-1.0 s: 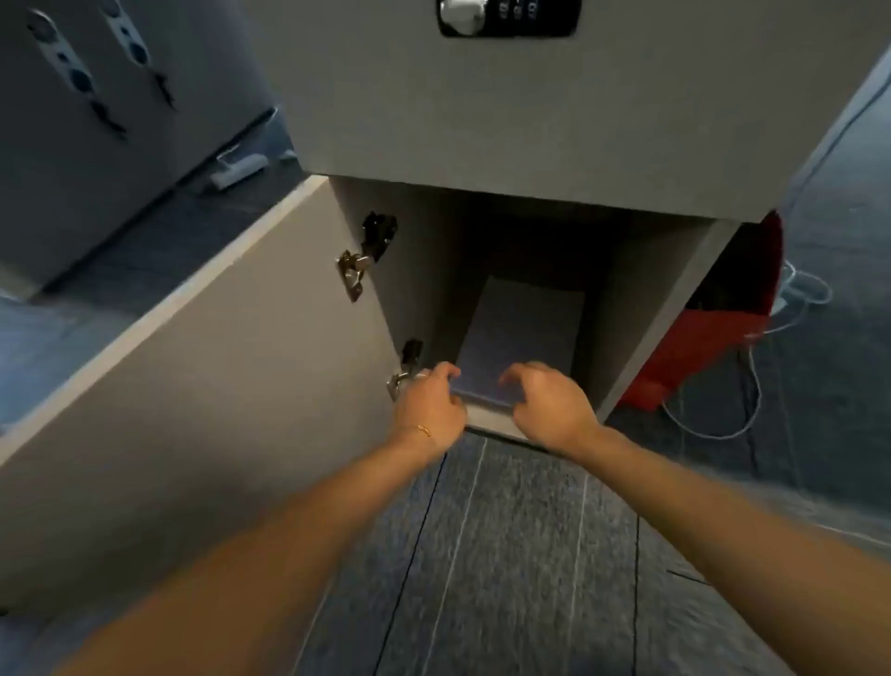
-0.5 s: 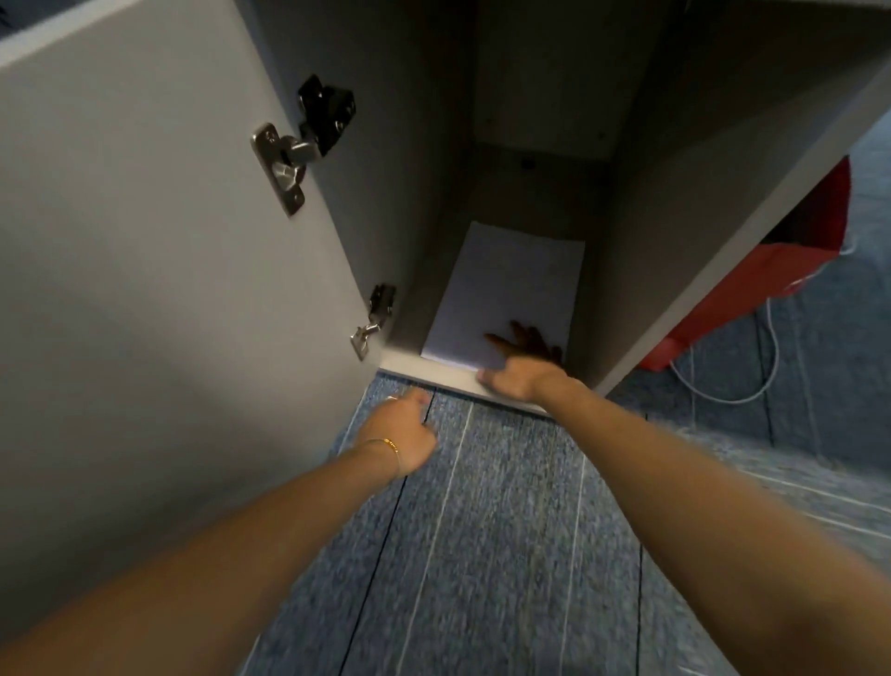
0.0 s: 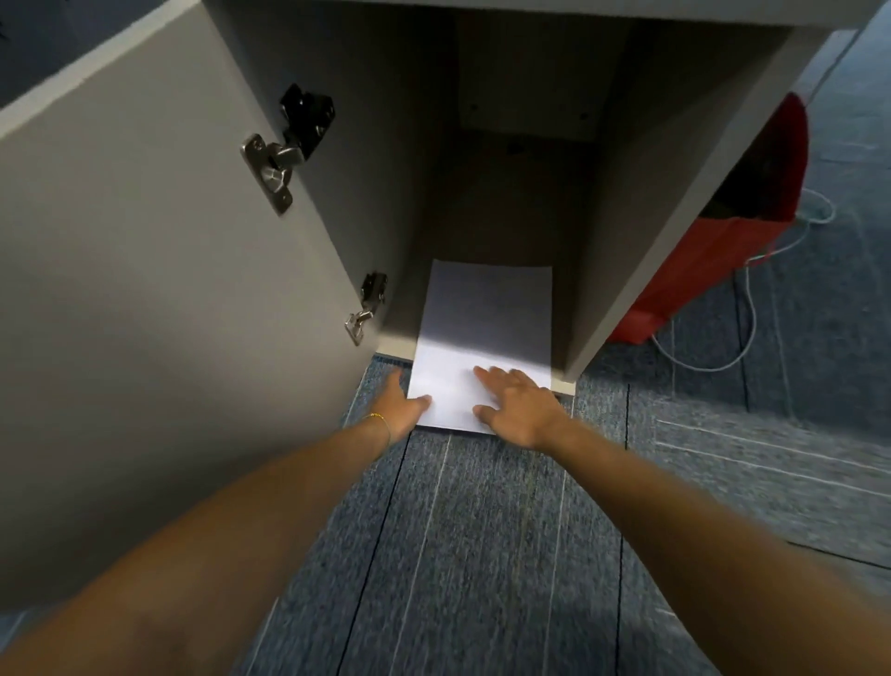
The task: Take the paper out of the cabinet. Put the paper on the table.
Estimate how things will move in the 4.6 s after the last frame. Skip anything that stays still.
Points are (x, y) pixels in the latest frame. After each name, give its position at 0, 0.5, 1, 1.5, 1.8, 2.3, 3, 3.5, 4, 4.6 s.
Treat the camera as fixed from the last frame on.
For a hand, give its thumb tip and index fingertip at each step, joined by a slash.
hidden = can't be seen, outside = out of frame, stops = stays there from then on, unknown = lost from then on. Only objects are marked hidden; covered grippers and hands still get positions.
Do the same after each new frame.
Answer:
white paper sheets: (484, 342) (471, 365) (459, 414) (488, 518) hidden hidden hidden hidden hidden hidden
left hand: (428, 396)/(400, 371) (394, 408)/(403, 393) (400, 408)/(412, 413) (347, 470)/(355, 442) unknown
right hand: (474, 405)/(479, 365) (548, 389)/(531, 410) (523, 401)/(516, 375) (645, 474)/(607, 388) unknown

